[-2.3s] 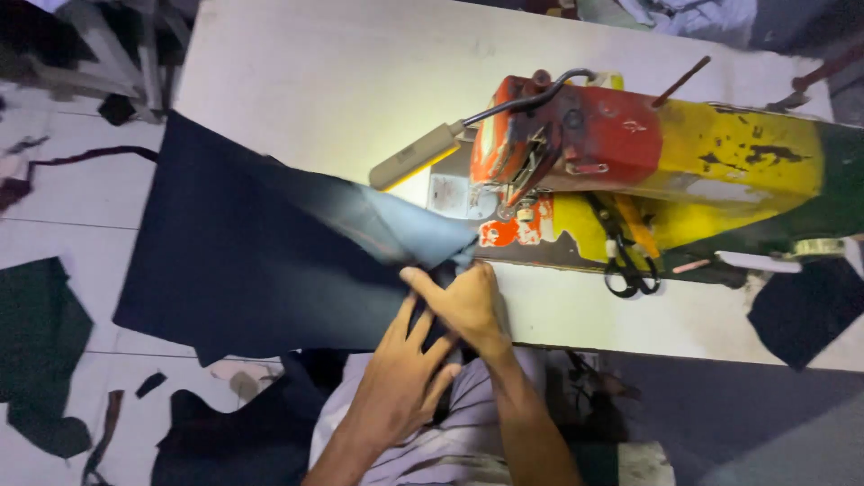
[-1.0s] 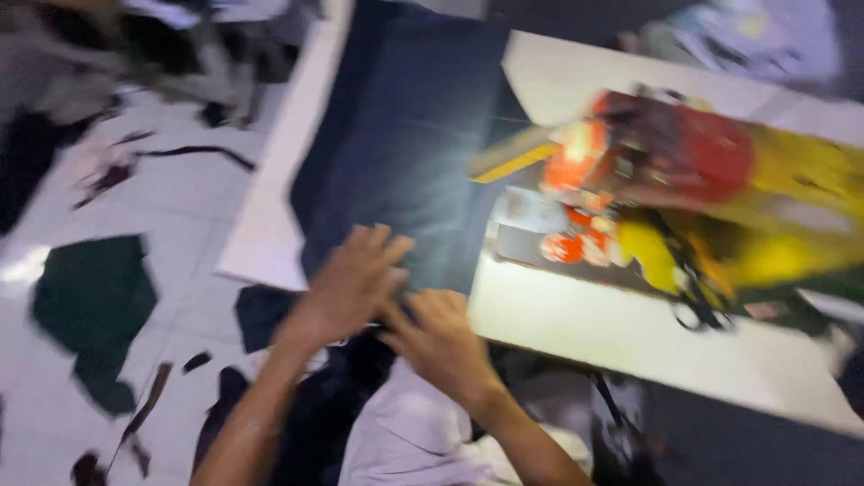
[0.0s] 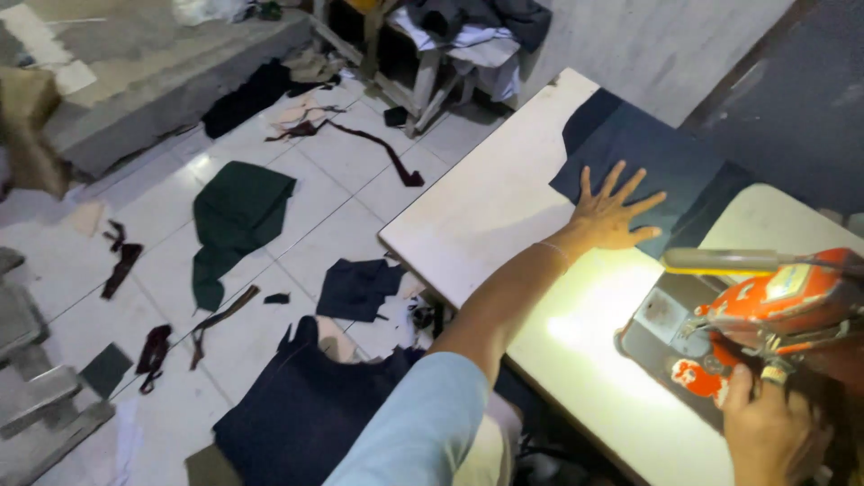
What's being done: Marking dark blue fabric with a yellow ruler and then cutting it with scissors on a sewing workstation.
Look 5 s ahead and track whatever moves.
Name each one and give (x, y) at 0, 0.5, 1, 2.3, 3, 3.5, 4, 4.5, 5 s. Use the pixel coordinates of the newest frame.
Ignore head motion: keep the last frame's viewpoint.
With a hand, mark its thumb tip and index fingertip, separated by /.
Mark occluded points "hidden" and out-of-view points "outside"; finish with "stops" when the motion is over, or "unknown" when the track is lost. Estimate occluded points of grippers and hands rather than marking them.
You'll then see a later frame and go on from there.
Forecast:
dark blue fabric panel: (648, 169) (665, 190) (600, 253) (596, 267) (592, 270) (595, 270) (598, 271) (594, 276) (570, 272)
black tailor scissors: (854, 478) (854, 478) (854, 478) (599, 381) (602, 381) (608, 392) (604, 393) (600, 386) (610, 425)
left hand: (662, 231)/(663, 193) (661, 247)/(679, 211) (573, 415)/(559, 336) (507, 312)/(502, 317) (501, 310)/(506, 314) (509, 314)/(506, 319) (511, 334)/(503, 337) (477, 343)/(483, 343) (510, 365)/(504, 352)
right hand: (748, 362)/(766, 396) (753, 404)/(778, 410) (780, 380)/(787, 387) (529, 338)/(536, 349) (533, 336)/(533, 353) (535, 339)/(541, 358) (526, 342)/(539, 356) (546, 338)/(544, 361) (489, 421)/(543, 358)

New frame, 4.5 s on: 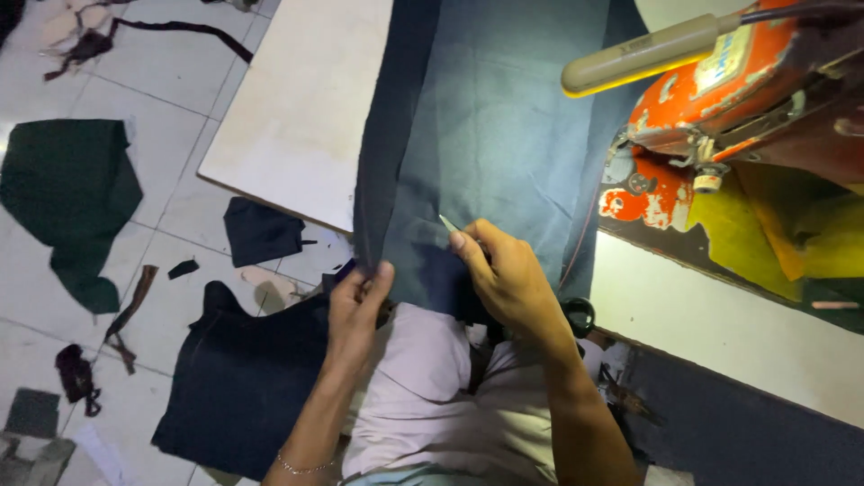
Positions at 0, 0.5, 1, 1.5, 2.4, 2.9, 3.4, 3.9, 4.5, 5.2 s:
dark blue fabric panel: (493, 135) (463, 142) (472, 109) (467, 107) (459, 154) (453, 170) (420, 173) (405, 183) (493, 172) (495, 162)
black tailor scissors: (524, 281) (544, 319) (508, 211) (528, 212) (513, 358) (547, 419) (581, 399) (658, 296) (739, 263) (697, 233)
left hand: (386, 266)/(396, 260) (429, 278)/(420, 263) (470, 297)/(465, 238) (294, 326)/(276, 308) (332, 324)/(386, 270) (396, 296)/(368, 278) (374, 313)/(338, 276) (326, 323)/(290, 290) (459, 323)/(431, 291) (447, 322)/(414, 286)
right hand: (455, 236)/(462, 261) (423, 350)/(461, 258) (473, 203)/(490, 216) (476, 196)/(498, 208) (446, 349)/(434, 314) (594, 378)/(542, 392) (565, 352)/(527, 325) (557, 233)/(596, 193) (653, 192)/(682, 205) (622, 200)/(619, 180)

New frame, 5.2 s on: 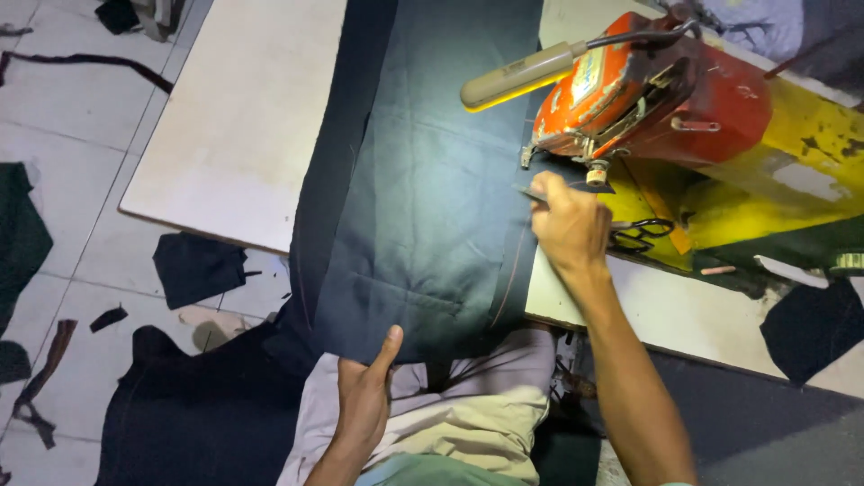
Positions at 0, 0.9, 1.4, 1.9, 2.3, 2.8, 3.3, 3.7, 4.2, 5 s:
dark blue fabric panel: (425, 175) (423, 170) (420, 173) (419, 177) (423, 186) (424, 186) (425, 188) (428, 192) (431, 195) (419, 184)
black tailor scissors: (601, 223) (593, 214) (575, 262) (551, 325) (524, 319) (534, 321) (539, 322) (548, 328) (548, 311) (606, 246)
left hand: (395, 329)/(362, 300) (394, 327)/(365, 301) (388, 322)/(352, 294) (409, 320)/(397, 295) (414, 319)/(400, 295) (411, 324)/(395, 299) (416, 327)/(395, 300) (430, 332)/(415, 301) (430, 336)/(408, 308) (414, 300)/(393, 286)
right hand: (541, 201)/(537, 184) (546, 199)/(532, 177) (589, 175)/(597, 196) (472, 301)/(471, 301) (440, 302)/(443, 299) (444, 310)/(441, 293) (442, 311)/(442, 293) (433, 326)/(456, 301) (436, 303)/(467, 308) (596, 259)/(608, 235)

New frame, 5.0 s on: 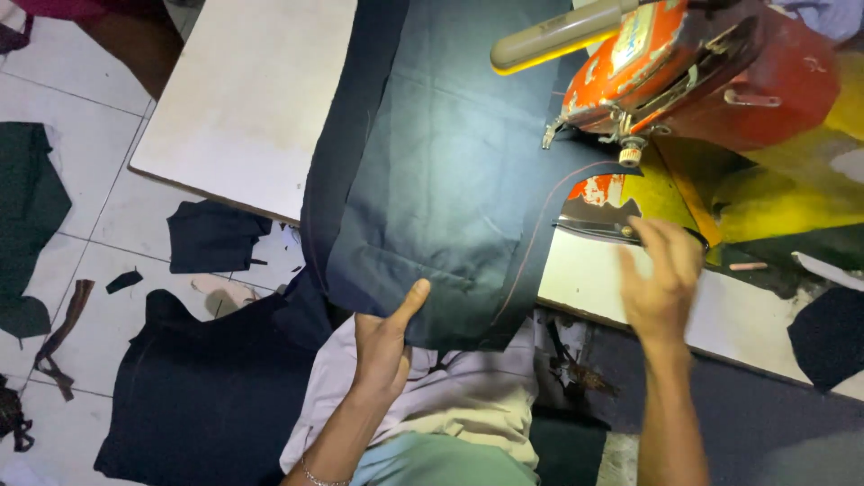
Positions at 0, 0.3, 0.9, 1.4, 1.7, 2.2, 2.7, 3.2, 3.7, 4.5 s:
black tailor scissors: (632, 232) (644, 233) (648, 263) (517, 322) (508, 318) (514, 311) (515, 310) (510, 307) (504, 305) (492, 297)
left hand: (427, 277)/(406, 262) (429, 288)/(413, 267) (428, 293)/(404, 263) (426, 295)/(408, 271) (426, 297)/(403, 277) (428, 295)/(384, 266) (426, 295)/(387, 264) (427, 297)/(387, 265) (431, 298)/(396, 272) (365, 291)/(309, 232)
right hand: (620, 245)/(635, 220) (672, 302)/(665, 264) (638, 329)/(656, 279) (534, 381)/(535, 323) (525, 379)/(523, 323) (538, 375)/(525, 319) (545, 365)/(527, 318) (542, 362)/(521, 312) (531, 357)/(513, 310) (521, 342)/(505, 297)

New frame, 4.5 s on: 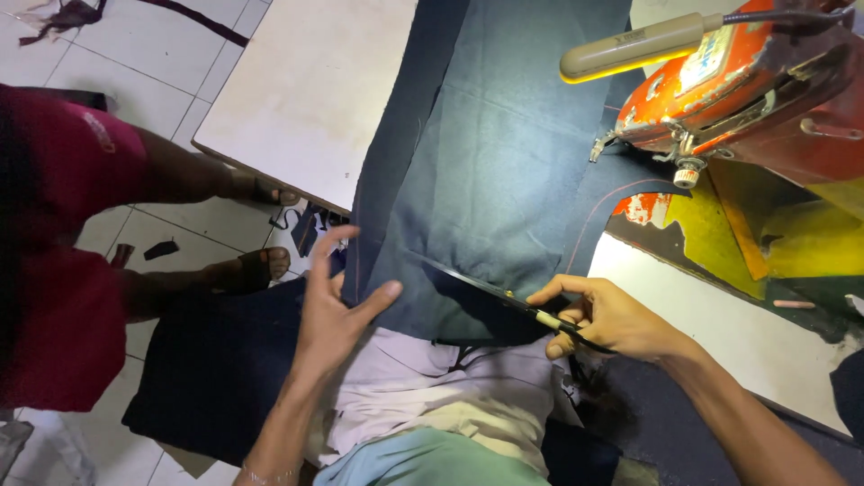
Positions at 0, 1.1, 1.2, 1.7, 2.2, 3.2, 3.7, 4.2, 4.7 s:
black tailor scissors: (520, 304) (524, 310) (524, 309) (534, 312) (539, 315) (535, 311) (523, 351) (519, 348) (513, 350)
left hand: (399, 283)/(350, 219) (425, 285)/(422, 249) (424, 285)/(420, 247) (425, 285)/(423, 254) (428, 290)/(418, 243) (426, 291)/(414, 234) (435, 296)/(423, 249) stops
right hand: (544, 353)/(532, 305) (548, 362)/(535, 313) (550, 361)/(537, 311) (564, 367)/(548, 320) (572, 366)/(550, 320) (568, 362)/(545, 309) (549, 400)/(528, 360) (541, 403)/(526, 353) (544, 397)/(519, 354)

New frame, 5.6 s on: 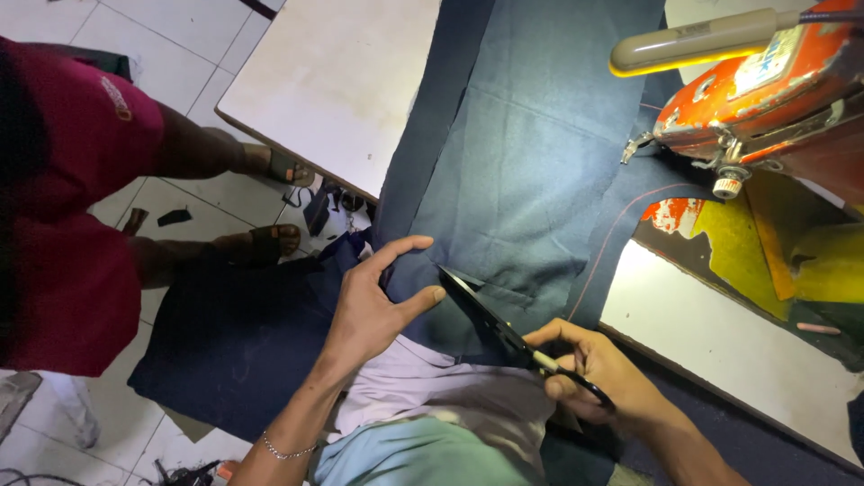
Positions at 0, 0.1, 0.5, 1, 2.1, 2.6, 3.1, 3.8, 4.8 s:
black tailor scissors: (520, 344) (519, 341) (516, 337) (513, 335) (511, 342) (508, 346) (508, 352) (508, 355) (508, 362)
right hand: (544, 388)/(527, 352) (539, 384)/(525, 349) (532, 376)/(521, 346) (537, 380)/(521, 348) (539, 383)/(518, 356) (546, 388)/(517, 360) (535, 396)/(514, 364) (534, 401)/(512, 369) (537, 406)/(510, 374)

